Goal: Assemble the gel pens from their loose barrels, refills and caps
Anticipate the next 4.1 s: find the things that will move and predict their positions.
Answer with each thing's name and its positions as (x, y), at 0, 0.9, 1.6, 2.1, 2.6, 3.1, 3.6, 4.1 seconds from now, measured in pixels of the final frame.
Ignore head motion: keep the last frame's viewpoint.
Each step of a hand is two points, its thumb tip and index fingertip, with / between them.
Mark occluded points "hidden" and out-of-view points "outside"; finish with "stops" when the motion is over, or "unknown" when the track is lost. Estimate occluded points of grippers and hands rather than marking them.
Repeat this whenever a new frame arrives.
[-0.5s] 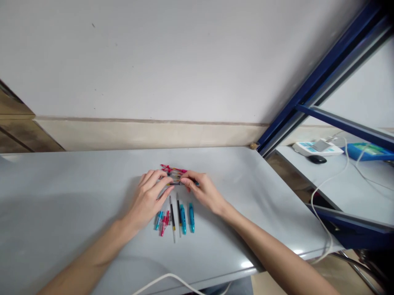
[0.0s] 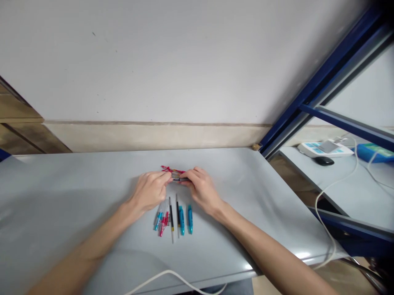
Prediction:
clear pen barrel with black grip: (171, 179) (171, 185) (169, 181) (167, 179) (156, 182) (148, 198) (144, 202) (143, 203)
left hand: (160, 184)/(167, 188) (161, 188)/(168, 192) (166, 183)/(167, 185) (166, 180)/(168, 184) (167, 177)/(159, 188) (171, 187)/(163, 196) stops
right hand: (185, 179)/(180, 182) (179, 184)/(178, 186) (192, 178)/(184, 182) (189, 176)/(184, 180) (173, 200)/(171, 206) (173, 202)/(168, 211) (168, 208)/(165, 214) (168, 206)/(167, 209)

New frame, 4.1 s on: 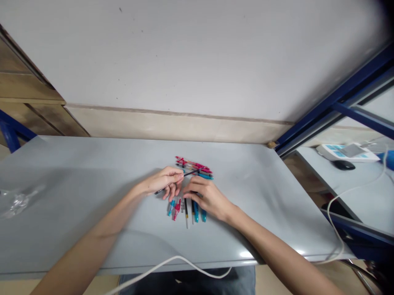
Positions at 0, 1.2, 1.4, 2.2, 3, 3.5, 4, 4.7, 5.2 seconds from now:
clear pen barrel with black grip: (163, 190) (165, 187) (166, 189) (158, 189) (166, 202) stops
black ink refill: (190, 173) (190, 171) (193, 174) (193, 198) (188, 204) stops
clear pen barrel with blue grip: (185, 173) (185, 173) (185, 173) (185, 173) (187, 175) (189, 164) (185, 167) (187, 172) (187, 175)
blue pen cap: (206, 176) (206, 176) hidden hidden (203, 177) (199, 174) (196, 170) (195, 173) (195, 176)
left hand: (188, 177)/(180, 187) (187, 176)/(179, 187) (190, 178)/(181, 187) (175, 174)/(170, 176) (177, 179)/(174, 183) (179, 163)/(182, 163) (173, 170)/(184, 166) (174, 172)/(183, 175) (174, 176)/(183, 179)
right hand: (185, 195)/(183, 197) (203, 188)/(205, 194) (199, 179)/(194, 175) (186, 182)/(198, 194) (200, 179)/(200, 179) (196, 165)/(191, 168) (195, 171)/(191, 169) (192, 174)/(190, 173) (196, 174)/(190, 176)

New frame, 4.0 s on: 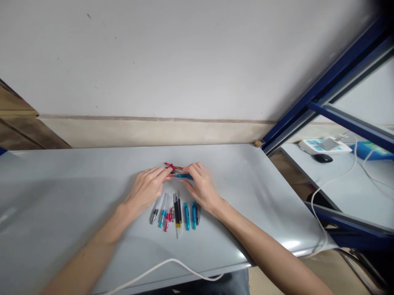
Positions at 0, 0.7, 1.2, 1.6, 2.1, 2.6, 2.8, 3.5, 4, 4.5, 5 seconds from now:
clear pen barrel with blue grip: (171, 175) (172, 179) (173, 182) (172, 180) (172, 179) hidden hidden hidden (145, 199) stops
blue pen cap: (183, 176) (184, 181) (183, 183) (183, 181) hidden hidden hidden (175, 198) (191, 192) (206, 187) (207, 212)
left hand: (161, 177)/(173, 172) (162, 180)/(172, 182) (163, 184)/(172, 186) (173, 181)/(170, 186) (164, 182)/(178, 177) (158, 173)/(158, 180) (161, 173)/(159, 182) (167, 171)/(161, 184) (169, 177)/(162, 188) (167, 176)/(161, 186) (171, 178)/(163, 187)
right hand: (183, 177)/(179, 175) (180, 181)/(178, 179) (184, 180)/(178, 183) (185, 180)/(181, 182) (184, 180)/(178, 180) (193, 171)/(189, 174) (183, 184)/(179, 188) (177, 198)/(170, 202) (179, 198)/(170, 206) (198, 184)/(196, 185) (205, 195)/(204, 200)

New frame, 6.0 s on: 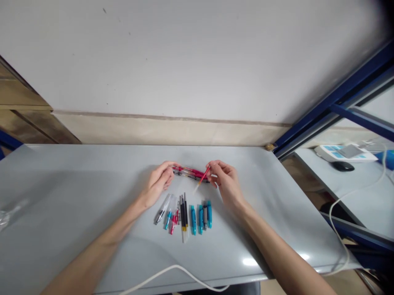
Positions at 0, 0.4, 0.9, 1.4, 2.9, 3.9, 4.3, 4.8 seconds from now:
clear pen barrel with blue grip: (161, 187) (163, 180) (162, 194) (161, 207) hidden (153, 220) stops
red ink refill: (203, 179) (190, 206) (189, 216) stops
clear pen barrel with black grip: (183, 175) (183, 175) (183, 175) (183, 176) (181, 182) stops
smoky black pen cap: (202, 180) (200, 180) (199, 180) (202, 179) (193, 183) (190, 182) (190, 183) (193, 184)
left hand: (176, 170)/(179, 171) (174, 175)/(170, 174) (169, 181)/(170, 180) (171, 182)/(167, 186) (182, 181)/(181, 185) (171, 183)/(172, 189) (176, 182)/(175, 189) (177, 182)/(175, 189)
right hand: (208, 163)/(205, 172) (190, 189)/(195, 198) (196, 182)/(197, 190) (198, 180)/(198, 180) (193, 178)/(192, 188) (187, 184)/(185, 181) stops

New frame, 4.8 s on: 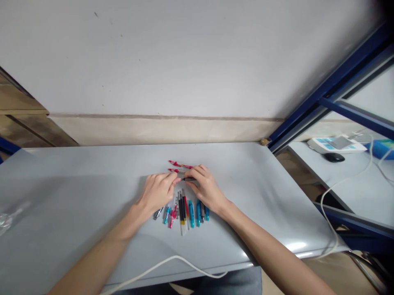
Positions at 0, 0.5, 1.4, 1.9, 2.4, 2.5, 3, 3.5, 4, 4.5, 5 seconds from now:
clear pen barrel with black grip: (177, 179) (178, 180) (178, 175) (161, 170) hidden hidden hidden hidden (149, 196) stops
smoky black pen cap: (190, 179) (189, 180) (190, 177) hidden hidden hidden hidden hidden hidden (209, 183) (210, 206)
black ink refill: hidden hidden hidden (174, 163) (181, 173) (182, 173) (179, 173) stops
left hand: (175, 178)/(173, 185) (175, 179)/(174, 185) (176, 179)/(183, 177) (164, 167)/(162, 177) (176, 176)/(168, 186) (177, 177)/(167, 187) (175, 179)/(165, 187) (174, 180)/(164, 188) (175, 180)/(165, 188) (173, 179)/(162, 188) (173, 181)/(161, 186)
right hand: (186, 180)/(182, 178) (184, 182)/(182, 180) (189, 177)/(182, 177) (188, 181)/(185, 185) (183, 196)/(174, 204) (183, 197)/(175, 205) (179, 202)/(174, 209) (182, 200)/(173, 208) (181, 200)/(171, 208) (206, 182)/(205, 188) (208, 189)/(206, 193)

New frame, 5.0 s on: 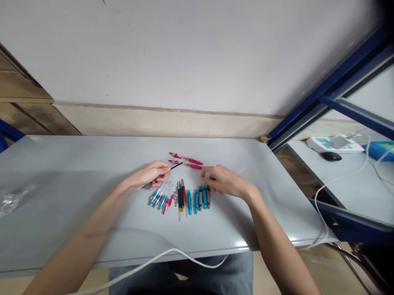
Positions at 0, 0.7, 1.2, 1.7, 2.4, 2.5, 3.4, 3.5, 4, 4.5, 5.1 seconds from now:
clear pen barrel with black grip: (151, 182) (162, 177) (157, 175) (159, 180) (154, 186) (154, 190) (154, 190) (154, 190) hidden hidden hidden
black ink refill: (177, 166) (186, 166) (190, 179) (187, 194) (186, 199) stops
pink gel pen: (187, 165) (187, 165) (187, 165) (187, 165) (187, 165) (188, 164) (188, 167) (186, 163) (181, 166) (179, 166) (178, 164)
left hand: (173, 170)/(162, 175) (179, 169)/(180, 177) (175, 158)/(170, 159) (174, 163)/(168, 162) (169, 171)/(165, 172) (170, 172)/(166, 174) (170, 163)/(171, 163) (173, 163)/(176, 157) (173, 168)/(175, 173) (168, 172)/(170, 178) (165, 170)/(176, 172)
right hand: (207, 180)/(205, 183) (196, 160)/(190, 164) (187, 168)/(190, 180) (182, 182)/(190, 185) (196, 167)/(194, 169) (196, 167)/(195, 167) (197, 167)/(193, 166) (196, 166)/(192, 165) (193, 165)/(189, 169) (195, 167)/(185, 165) (189, 167)/(186, 166)

